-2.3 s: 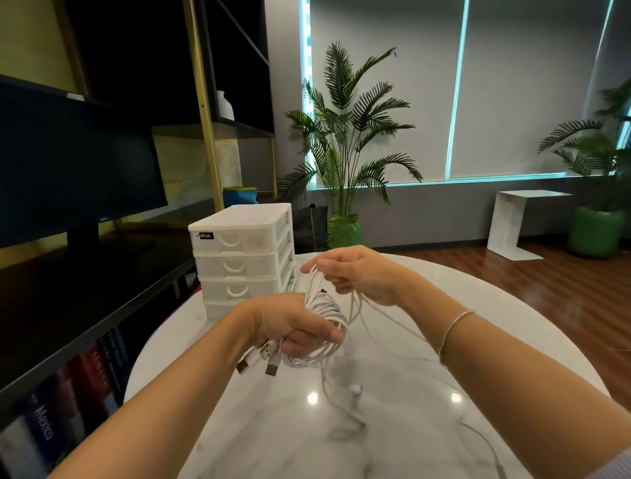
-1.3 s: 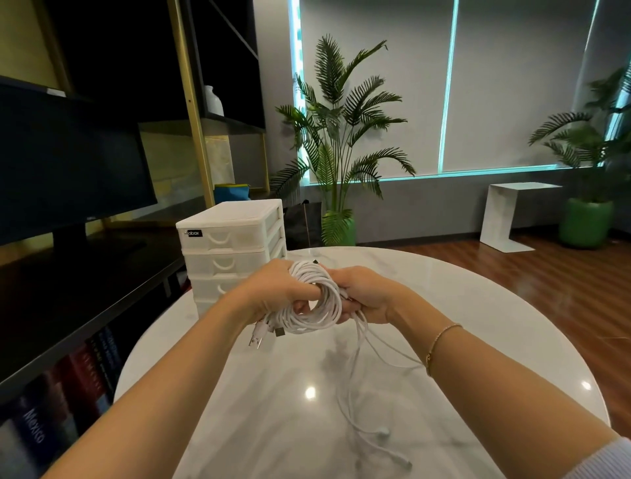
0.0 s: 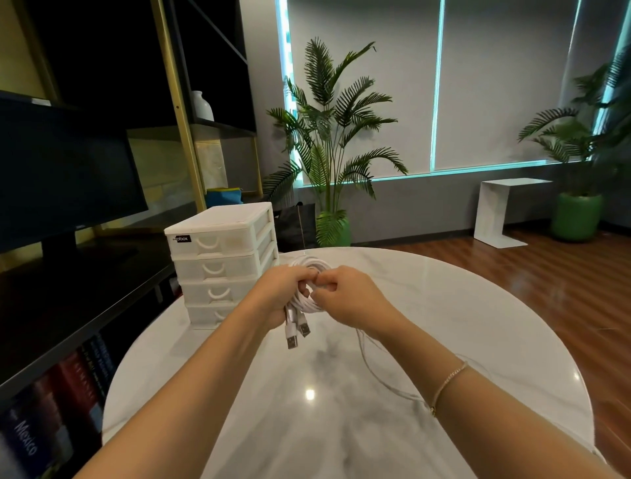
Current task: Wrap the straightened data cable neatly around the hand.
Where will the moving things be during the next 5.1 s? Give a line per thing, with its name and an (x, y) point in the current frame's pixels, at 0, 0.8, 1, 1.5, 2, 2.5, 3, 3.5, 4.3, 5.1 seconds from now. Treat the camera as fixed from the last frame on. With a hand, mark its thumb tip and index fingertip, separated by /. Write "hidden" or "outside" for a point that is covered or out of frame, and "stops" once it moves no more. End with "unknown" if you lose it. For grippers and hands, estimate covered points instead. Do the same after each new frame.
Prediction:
bundle of white data cables: (311, 286) (315, 294) (317, 295) (329, 301) (324, 302) (311, 301) (298, 298) (276, 286) (258, 291) (238, 278)
left hand: (315, 276)/(317, 284) (331, 274)/(318, 265) (332, 280)/(322, 269) (333, 293)/(324, 285) (335, 281)/(317, 286) (323, 277)/(303, 280) (308, 275)/(292, 279) (282, 264)/(265, 277) (268, 265)/(255, 269) (239, 260)/(227, 260)
right hand: (312, 284)/(305, 286) (322, 304)/(314, 303) (327, 303)/(320, 305) (340, 309)/(343, 313) (352, 306)/(359, 307) (370, 302)/(367, 304) (379, 326)/(360, 314) (397, 258)/(389, 284) (464, 302)/(455, 320) (469, 321)/(493, 311)

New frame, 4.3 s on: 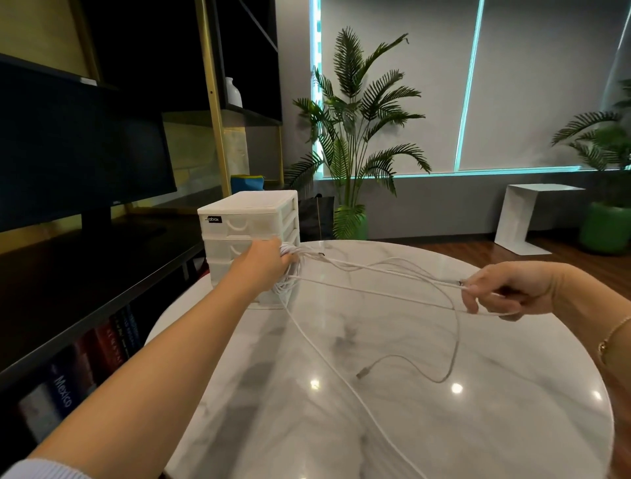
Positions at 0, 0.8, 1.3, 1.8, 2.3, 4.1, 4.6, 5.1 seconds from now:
bundle of white data cables: (287, 273) (266, 260) (262, 273) (284, 269) (268, 269) (340, 285) (353, 288) (356, 293)
left hand: (295, 250)/(281, 253) (267, 243)/(256, 243) (265, 254)/(252, 263) (297, 246)/(284, 255) (275, 247)/(268, 252) (349, 279)/(336, 250) (367, 284)/(372, 253) (370, 279)/(371, 261)
right hand: (493, 297)/(481, 315) (490, 320)/(515, 313) (532, 314)/(550, 326) (369, 271)/(368, 274) (356, 286)/(353, 293) (322, 268)/(324, 278) unknown

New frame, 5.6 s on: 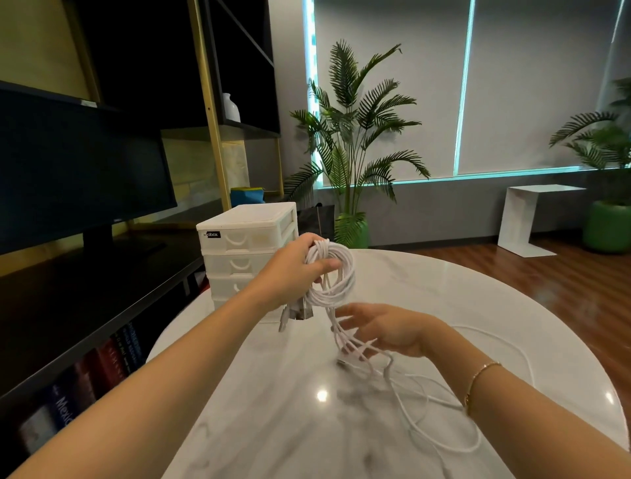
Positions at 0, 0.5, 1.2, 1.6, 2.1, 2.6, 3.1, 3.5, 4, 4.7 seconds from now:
bundle of white data cables: (330, 276) (273, 247) (244, 243) (247, 252) (259, 248) (289, 265) (292, 269) (292, 271) (272, 266) (239, 245)
left hand: (341, 258)/(334, 248) (286, 231)/(282, 216) (257, 227)/(252, 210) (260, 238)/(256, 220) (272, 231)/(270, 212) (304, 249)/(309, 232) (308, 257)/(318, 229) (309, 257)/(319, 240) (290, 252)/(301, 236) (254, 232)/(262, 216)
right hand: (350, 345)/(330, 322) (394, 335)/(382, 326) (422, 310)/(418, 306) (436, 309)/(434, 313) (413, 316)/(409, 316) (299, 272)/(290, 271) (309, 275)/(301, 270) (332, 285)/(327, 279) (342, 264)/(350, 279) (355, 314)/(344, 317)

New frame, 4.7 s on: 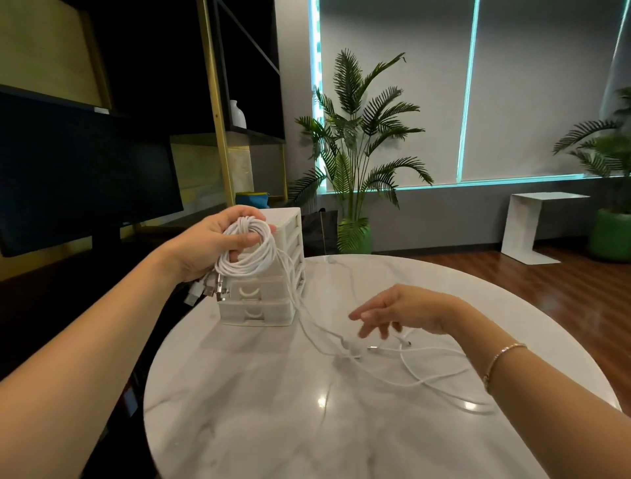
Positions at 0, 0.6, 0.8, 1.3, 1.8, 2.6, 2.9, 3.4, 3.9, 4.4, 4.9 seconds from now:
bundle of white data cables: (247, 249) (270, 262) (279, 263) (291, 270) (298, 290) (307, 275) (317, 277) (319, 283) (323, 284) (319, 288) (300, 291)
left hand: (262, 236)/(269, 221) (288, 249)/(295, 234) (295, 250)/(304, 235) (308, 255)/(313, 237) (317, 274)/(324, 261) (320, 254)/(326, 246) (330, 252)/(333, 242) (332, 261)/(334, 248) (333, 261)/(336, 249) (327, 267)/(330, 255) (311, 272)/(316, 258)
right hand: (359, 318)/(349, 320) (313, 270)/(299, 309) (305, 260)/(283, 288) (328, 268)/(313, 287) (328, 289)/(342, 305) (324, 280)/(314, 307) (313, 300)/(303, 305) (311, 309)/(304, 296) (322, 358)/(319, 337) (309, 326)/(301, 306) (318, 331)/(320, 294)

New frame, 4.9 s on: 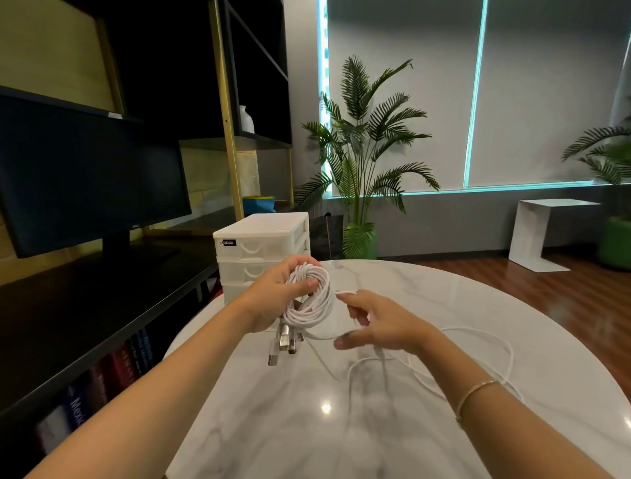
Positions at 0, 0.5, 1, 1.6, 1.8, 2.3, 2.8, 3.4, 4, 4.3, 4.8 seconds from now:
bundle of white data cables: (309, 296) (324, 312) (333, 300) (337, 289) (347, 286) (337, 299) (343, 308) (333, 314) (328, 322) (325, 321) (359, 317)
left hand: (320, 277)/(326, 263) (340, 294)/(345, 281) (343, 277)/(343, 268) (341, 254)/(342, 243) (348, 255)/(353, 250) (342, 278)/(349, 263) (355, 292)/(356, 272) (349, 312)/(349, 280) (358, 319)/(346, 294) (354, 313)/(341, 294) (362, 314)/(379, 292)
right hand: (326, 337)/(329, 299) (364, 303)/(371, 304) (358, 276)/(362, 270) (334, 304)/(333, 313) (336, 294)/(340, 304) (340, 303)/(353, 314) (360, 291)/(357, 314) (369, 264)/(374, 284) (389, 286)/(415, 301) (392, 266)/(396, 269) (377, 246)/(369, 244)

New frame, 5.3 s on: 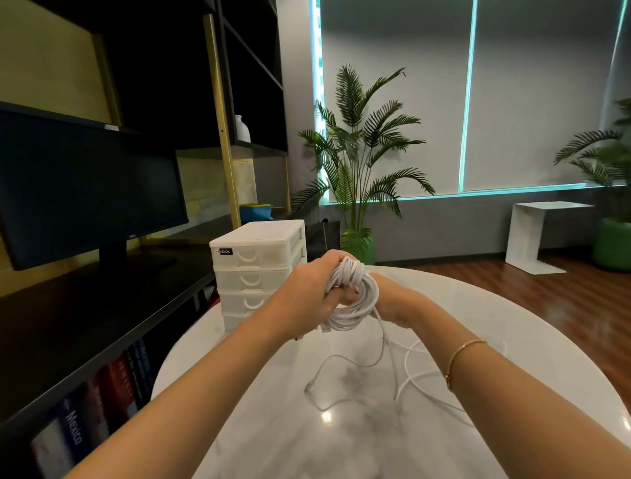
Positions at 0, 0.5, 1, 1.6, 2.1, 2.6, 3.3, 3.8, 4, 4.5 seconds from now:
bundle of white data cables: (350, 295) (338, 286) (339, 301) (333, 301) (328, 316) (327, 320) (330, 332) (329, 332) (333, 333) (333, 297)
left hand: (357, 287)/(356, 253) (343, 278)/(337, 260) (353, 299)/(347, 292) (346, 291)/(345, 258) (327, 308)/(339, 282) (327, 301)/(334, 287) (323, 312)/(344, 294) (328, 317)/(350, 302) (348, 322)/(353, 302) (342, 284)/(332, 243)
right hand: (337, 303)/(331, 301) (357, 273)/(352, 270) (340, 307)/(344, 323) (353, 307)/(347, 312) (365, 291)/(362, 311) (371, 286)/(378, 308) (392, 307)/(419, 315) (396, 293)/(423, 304) (382, 272)/(389, 287) (339, 304)/(342, 324)

